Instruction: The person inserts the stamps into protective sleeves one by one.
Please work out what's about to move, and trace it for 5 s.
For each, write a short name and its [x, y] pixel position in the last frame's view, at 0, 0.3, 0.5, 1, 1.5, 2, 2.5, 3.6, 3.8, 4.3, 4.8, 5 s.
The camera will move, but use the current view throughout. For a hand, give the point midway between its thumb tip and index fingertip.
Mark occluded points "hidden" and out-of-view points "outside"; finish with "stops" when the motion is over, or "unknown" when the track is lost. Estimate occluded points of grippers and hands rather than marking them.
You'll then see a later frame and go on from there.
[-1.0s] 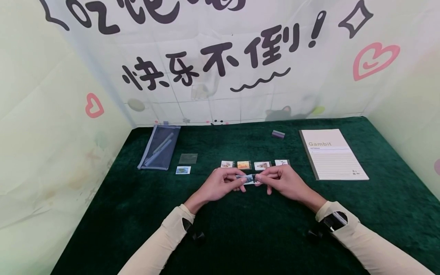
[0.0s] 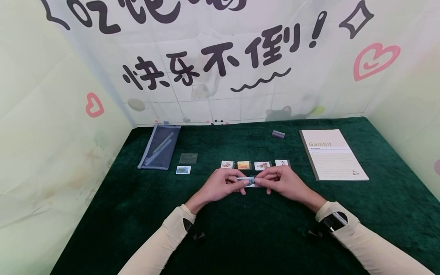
blue-green postage stamp: [247, 182] [249, 180] [251, 181] [252, 181] [253, 183] [254, 183] [254, 184] [253, 183] [253, 183] [237, 172] [209, 164] [206, 164]
clear plastic stamp sleeve: [255, 182] [255, 180] [255, 181] [255, 181] [254, 183] [255, 183] [254, 184] [254, 183] [253, 183] [237, 172] [210, 164] [207, 164]
left hand: [249, 183] [249, 179] [249, 178] [246, 182] [249, 185] [250, 185] [250, 186] [248, 186] [248, 186] [214, 169] [181, 168] [181, 168]
right hand: [258, 181] [259, 180] [259, 179] [260, 179] [258, 182] [258, 182] [258, 183] [258, 180] [257, 181] [238, 171] [209, 162] [206, 162]

